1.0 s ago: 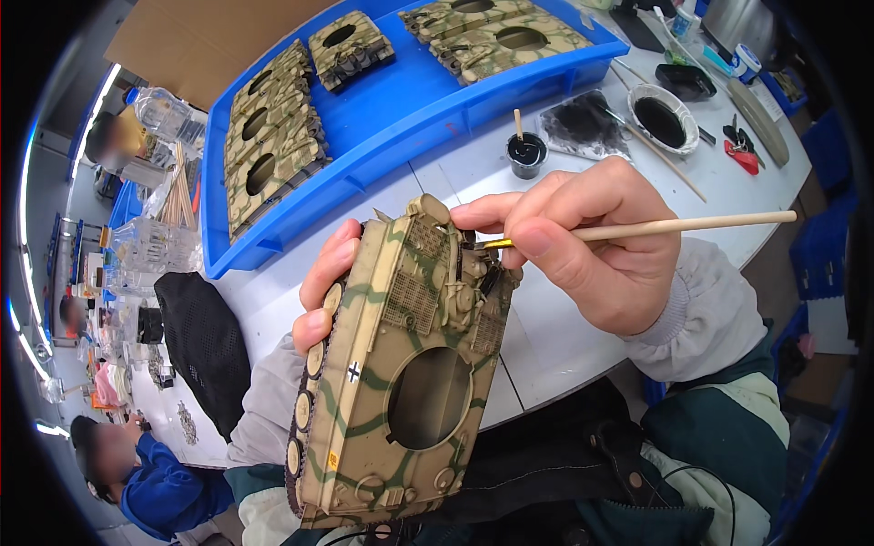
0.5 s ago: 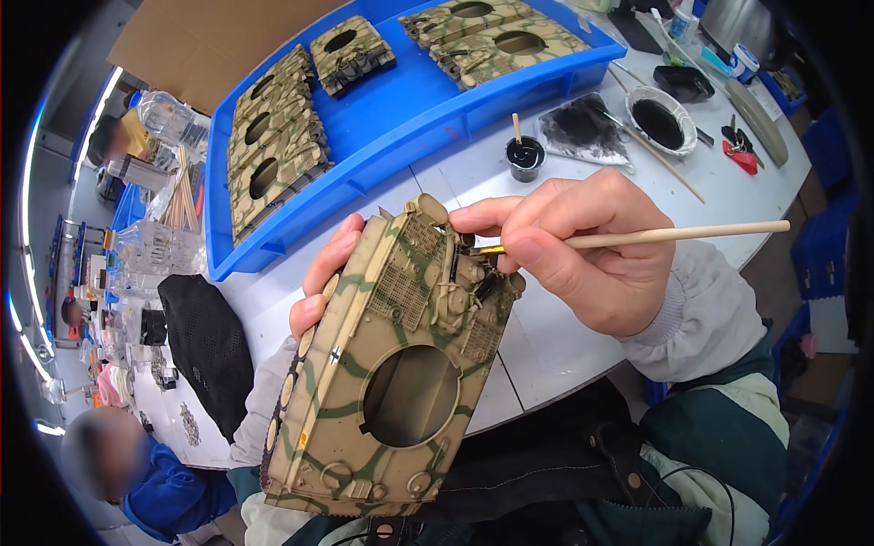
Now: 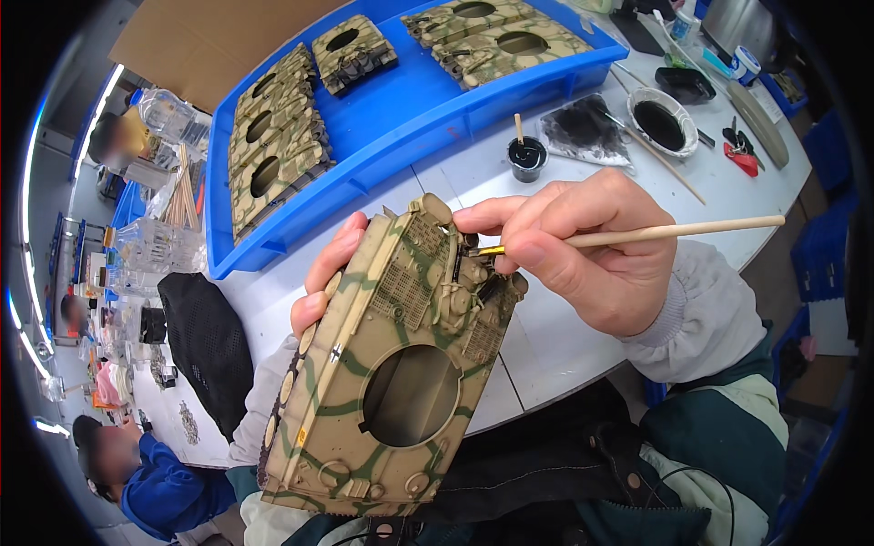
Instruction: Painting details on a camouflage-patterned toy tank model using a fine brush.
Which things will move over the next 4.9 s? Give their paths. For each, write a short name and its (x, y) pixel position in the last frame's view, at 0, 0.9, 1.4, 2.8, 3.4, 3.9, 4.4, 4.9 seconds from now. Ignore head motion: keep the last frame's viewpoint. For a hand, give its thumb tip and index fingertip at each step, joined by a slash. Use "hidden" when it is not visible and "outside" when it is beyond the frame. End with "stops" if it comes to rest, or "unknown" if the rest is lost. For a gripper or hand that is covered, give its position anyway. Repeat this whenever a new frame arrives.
camouflage toy tank hull: (392, 360) (393, 359) hidden (391, 359) (403, 358) (414, 363) (418, 364) (436, 370)
fine paintbrush with wooden handle: (624, 236) (623, 234) (623, 249) (623, 245) (634, 118) (583, 92) (622, 101) (621, 187)
left hand: (338, 308)/(325, 255) (365, 327)/(320, 274) unknown
right hand: (526, 241)/(540, 226) (526, 242)/(542, 232) (511, 270)/(530, 262) (524, 259)/(544, 255) (558, 115)/(568, 132) (528, 121)/(549, 140) (543, 105)/(561, 128) (533, 202)/(544, 209)

